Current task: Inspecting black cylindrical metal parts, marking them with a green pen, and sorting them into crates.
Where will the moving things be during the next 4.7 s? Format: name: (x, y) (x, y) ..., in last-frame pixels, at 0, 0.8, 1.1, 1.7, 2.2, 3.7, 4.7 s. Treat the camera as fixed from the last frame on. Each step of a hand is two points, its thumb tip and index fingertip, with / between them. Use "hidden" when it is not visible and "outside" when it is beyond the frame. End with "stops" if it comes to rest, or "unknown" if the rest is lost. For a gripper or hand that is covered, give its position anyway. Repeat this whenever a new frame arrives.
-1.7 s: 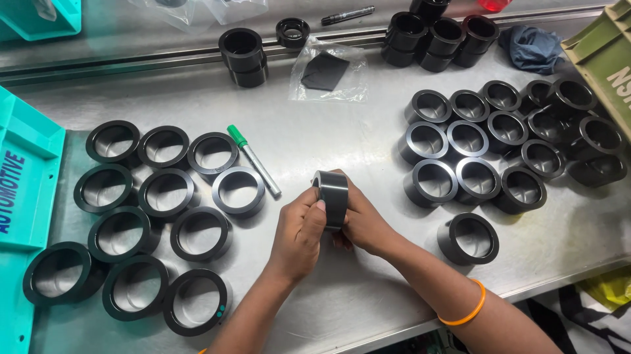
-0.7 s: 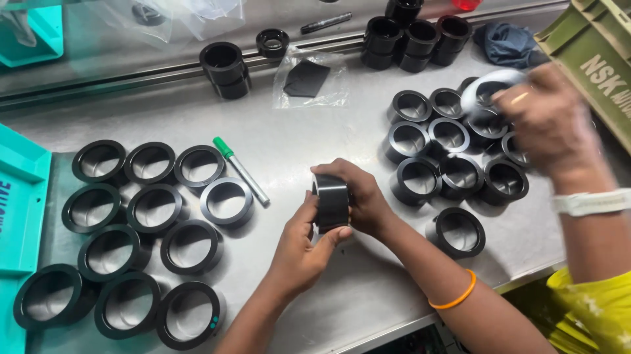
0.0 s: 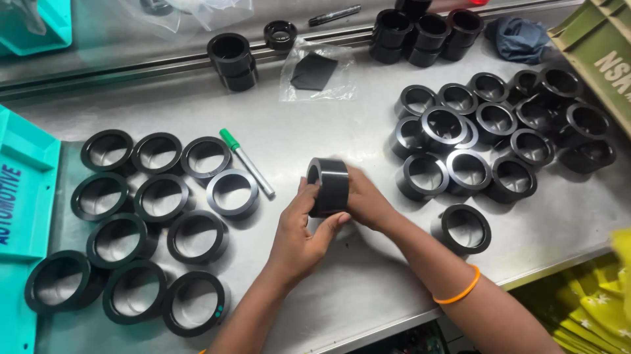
black metal ring: (328, 187) (284, 193) (294, 203) (254, 223) (223, 221) stops
black metal ring: (444, 128) (444, 128) (444, 128) (425, 130) (331, 212) (286, 203) (241, 273)
black metal ring: (410, 136) (410, 136) (410, 136) (410, 136) (410, 136) (410, 136) (357, 154)
left hand: (346, 216)/(338, 200) (237, 181)/(284, 163) (268, 180)/(289, 162) (298, 226)/(278, 203) (323, 207)/(335, 205) (241, 194)/(286, 181) (295, 239)/(285, 219)
right hand: (325, 188)/(322, 163) (316, 218)/(300, 197) (307, 262)/(282, 219) (394, 153)/(392, 128) (343, 188)/(323, 168) (314, 229)/(299, 202) (353, 172)/(349, 137)

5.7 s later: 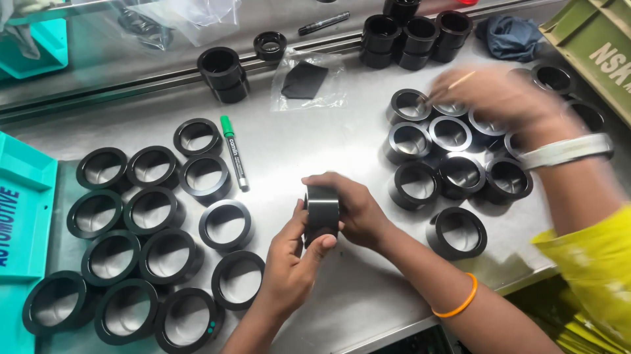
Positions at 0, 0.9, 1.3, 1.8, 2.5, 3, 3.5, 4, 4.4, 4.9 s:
black metal ring: (321, 213) (292, 211) (269, 251) (306, 285) (243, 257) stops
black metal ring: (407, 143) (407, 143) (407, 143) (413, 153) (323, 223) (324, 217) (316, 219) (280, 229) (294, 246) (302, 251)
black metal ring: (414, 185) (414, 185) (414, 185) (414, 185) (414, 185) (414, 185) (414, 185) (414, 185) (414, 185) (403, 203)
left hand: (341, 241)/(336, 229) (261, 204)/(289, 197) (224, 211)/(263, 182) (334, 257)/(264, 185) (320, 236)/(324, 221) (339, 256)/(334, 228) (329, 249)/(325, 227) (228, 219)/(273, 196) (255, 219)/(278, 192) (334, 263)/(316, 233)
right hand: (312, 211)/(304, 191) (313, 207)/(306, 178) (319, 232)/(297, 215) (364, 154)/(372, 140) (327, 209)/(312, 194) (323, 216)/(312, 196) (319, 213)/(304, 189) (311, 263)/(289, 227) (309, 290)/(275, 236) (377, 194)/(382, 172)

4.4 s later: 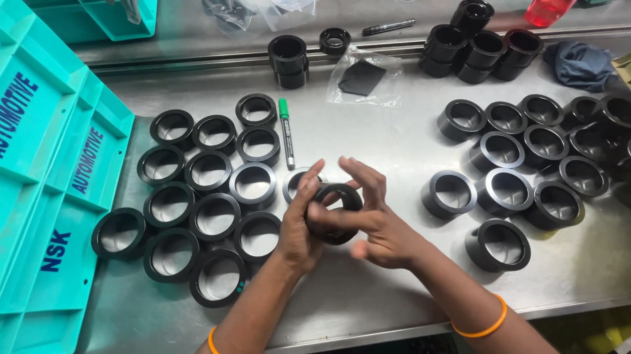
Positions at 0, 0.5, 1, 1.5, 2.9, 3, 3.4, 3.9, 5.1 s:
black metal ring: (334, 211) (337, 224) (312, 205) stops
black metal ring: (450, 194) (439, 199) (371, 204) (368, 197) (364, 196) (365, 194) (360, 197) (333, 187) (230, 190)
left hand: (306, 179)/(325, 163) (365, 238)/(352, 209) (379, 228)/(377, 212) (381, 229)/(379, 211) (373, 222)/(377, 209) (374, 222)/(377, 207) (372, 222)/(375, 203) (296, 182)/(325, 179) (280, 190)/(248, 139)
right hand: (347, 242)/(320, 197) (415, 186)/(423, 166) (358, 201)/(352, 171) (361, 193)/(351, 190) (363, 198)/(354, 169) (366, 189)/(356, 165) (358, 198)/(341, 181) (348, 204)/(342, 171) (340, 207)/(331, 203)

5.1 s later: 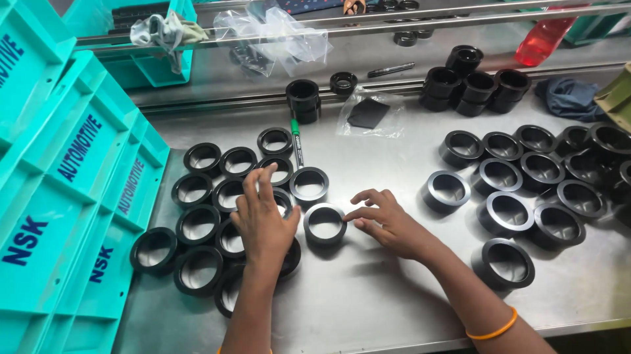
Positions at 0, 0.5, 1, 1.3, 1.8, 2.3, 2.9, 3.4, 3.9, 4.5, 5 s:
black metal ring: (275, 205) (275, 205) (275, 205) (275, 205) (268, 215) (264, 209) outside outside hidden hidden hidden
black metal ring: (284, 256) (284, 256) (284, 256) (284, 256) (284, 256) (284, 256) (284, 256) (284, 256) (284, 256) (284, 256) (272, 265)
black metal ring: (309, 186) (309, 186) (309, 186) (309, 186) (309, 186) (309, 186) (302, 179) (296, 183) stops
black metal ring: (324, 225) (324, 225) (324, 225) (324, 225) (327, 235) (318, 193) (303, 169) (297, 173) stops
black metal ring: (256, 208) (254, 210) (256, 210) (254, 209) (271, 203) (266, 201) outside outside outside stops
black metal ring with green dots: (237, 292) (237, 292) (237, 292) (237, 292) (237, 292) (237, 292) (237, 292) (237, 292) (237, 292) (231, 299) (273, 261)
left hand: (299, 210)/(272, 165) (296, 217)/(272, 181) (298, 221)/(265, 183) (295, 222)/(268, 186) (287, 221)/(289, 184) (299, 214)/(283, 185) outside outside (16, 230)/(1, 223) (228, 323)/(221, 310) (282, 282)/(273, 268)
right hand: (353, 224)/(344, 222) (354, 227)/(348, 222) (353, 228)/(349, 221) (353, 230)/(349, 221) (333, 263)/(330, 248) (320, 219)/(316, 203) (296, 204)/(300, 181) (291, 203)/(296, 180) (289, 206)/(293, 185) (286, 207)/(294, 190) (299, 208)/(301, 192)

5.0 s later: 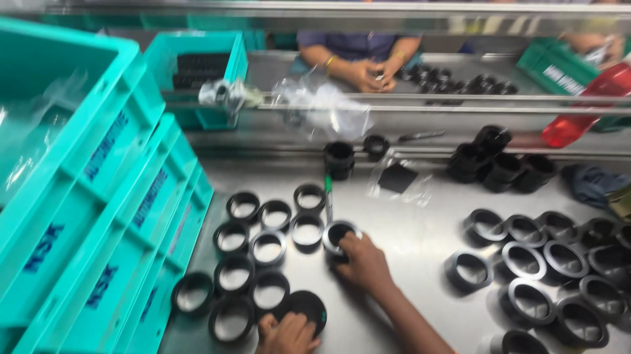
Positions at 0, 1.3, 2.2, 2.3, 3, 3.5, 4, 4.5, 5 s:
black metal ring: (305, 317) outside outside outside outside stops
black metal ring: (341, 246) (341, 249) (331, 165) (235, 115) outside stops
black metal ring: (342, 237) (341, 239) (352, 141) (256, 80) outside stops
black metal ring with green dots: (304, 311) (248, 325) outside hidden hidden hidden hidden hidden outside
black metal ring: (232, 320) (232, 320) (232, 320) (232, 320) (232, 320) (250, 311) (231, 292) (232, 258) outside
black metal ring: (269, 292) (269, 292) (269, 292) (269, 292) (269, 292) (280, 282) (304, 255) (303, 219) (307, 216)
black metal ring: (235, 274) (235, 274) (235, 274) (235, 274) (235, 274) (235, 274) (235, 274) (234, 270) outside
left hand: (316, 338)/(310, 324) outside/(254, 323) (19, 189)/outside (27, 215)/outside (70, 313)/(39, 301) (276, 341)/(248, 313) (255, 315)/(241, 302) (254, 276)/(250, 275) (35, 266)/(54, 246)
right hand: (340, 268)/(344, 252) (341, 269)/(341, 243) (352, 177)/(352, 174) (270, 141)/(266, 114) outside (294, 310)/(285, 291) (304, 285)/(302, 272) (300, 251)/(306, 233) (304, 237)/(319, 229)

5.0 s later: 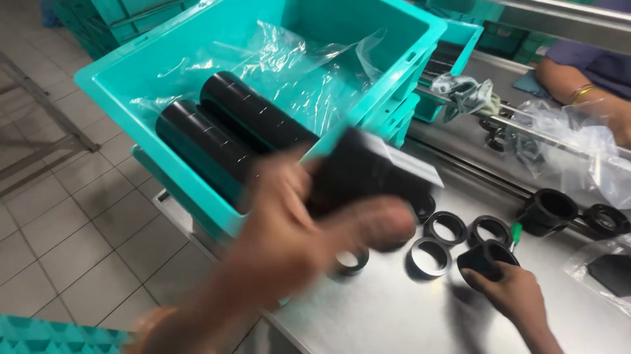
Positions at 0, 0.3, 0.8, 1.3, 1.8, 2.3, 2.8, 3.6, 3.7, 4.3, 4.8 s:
black metal ring: (350, 177) (292, 85) (315, 105) (320, 109) (320, 109) (320, 109) (320, 109) hidden hidden hidden hidden
black metal ring: (493, 260) (564, 218) (332, 58) (352, 81) (352, 81) (352, 81) (352, 81) hidden hidden hidden hidden
black metal ring: (399, 189) (310, 92) (335, 114) (337, 116) (337, 116) (337, 116) (337, 116) hidden hidden hidden hidden
black metal ring: (478, 269) (524, 207) (362, 71) (366, 87) (366, 87) (366, 87) (366, 87) hidden hidden hidden hidden
black metal ring: (350, 260) (350, 260) (350, 260) (350, 260) (332, 263) (452, 227) (453, 251) (289, 90) (286, 91) hidden hidden
black metal ring: (429, 259) (429, 259) (429, 259) (429, 259) (481, 282) (512, 234) (493, 228) (334, 10) (324, 22) hidden hidden
black metal ring: (446, 229) (446, 229) (446, 229) (446, 229) (446, 229) (461, 237) (465, 276) (308, 101) (306, 101) hidden hidden
black metal ring: (489, 232) (489, 232) (489, 232) (489, 232) (489, 232) (508, 244) (489, 242) (359, 32) (353, 29) hidden hidden
left hand: (400, 216)/(385, 197) (335, 67)/(315, 56) (347, 104)/(328, 106) (342, 255)/(316, 222) (345, 287)/(336, 271) (469, 257)/(461, 244) (476, 269)/(462, 267) (316, 66)/(298, 81) (311, 57)/(300, 72) (285, 22)/(271, 23) (406, 259)/(397, 240)
right hand: (469, 274)/(487, 276) (530, 238)/(541, 231) (350, 94)/(333, 65) (448, 198)/(450, 191) (451, 302)/(464, 293) (483, 258)/(496, 246) (474, 255)/(484, 240) (351, 57)/outside (337, 54)/(310, 11) (312, 60)/(306, 35) (411, 247)/(417, 221)

